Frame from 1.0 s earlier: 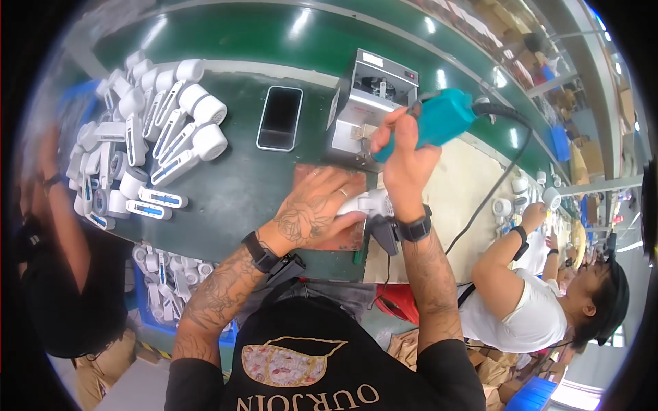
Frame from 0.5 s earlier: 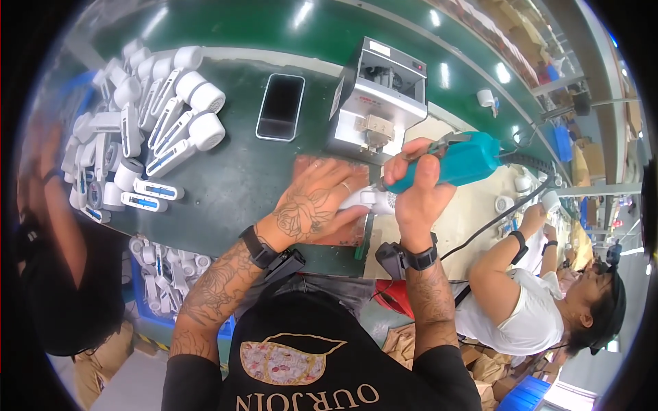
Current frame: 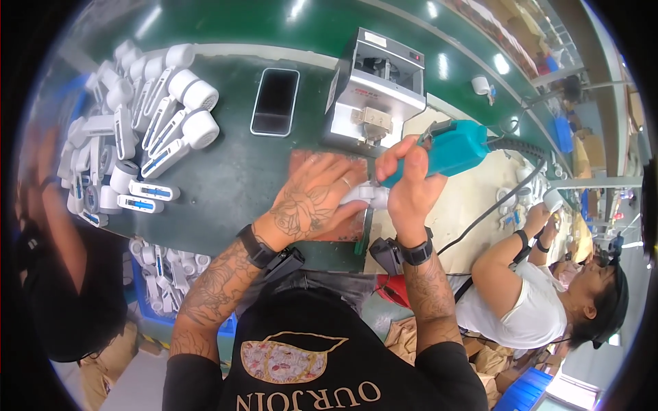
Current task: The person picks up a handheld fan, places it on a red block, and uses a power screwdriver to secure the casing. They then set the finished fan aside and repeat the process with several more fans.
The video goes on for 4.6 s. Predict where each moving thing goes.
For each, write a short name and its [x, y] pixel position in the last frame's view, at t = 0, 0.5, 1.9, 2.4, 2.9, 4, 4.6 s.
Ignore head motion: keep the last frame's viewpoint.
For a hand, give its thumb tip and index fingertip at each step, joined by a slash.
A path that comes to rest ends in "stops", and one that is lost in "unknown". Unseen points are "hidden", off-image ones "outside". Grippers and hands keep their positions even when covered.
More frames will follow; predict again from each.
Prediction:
white handheld fan: [365, 195] [362, 193] [368, 215] [187, 155] [101, 134] hidden hidden
teal power screwdriver: [440, 153] [442, 109] [495, 251] [469, 253] [464, 250] [431, 157] [413, 167]
left hand: [360, 204]/[360, 171] [358, 205]/[364, 177] [347, 228]/[349, 209] [165, 162]/[208, 175] [95, 140]/[117, 137] [253, 128]/[249, 141] [250, 130]/[244, 143]
right hand: [418, 148]/[399, 147] [419, 95]/[403, 99] [519, 259]/[490, 223] [477, 265]/[455, 226] [465, 260]/[444, 224] [409, 149]/[418, 138] [389, 163]/[410, 143]

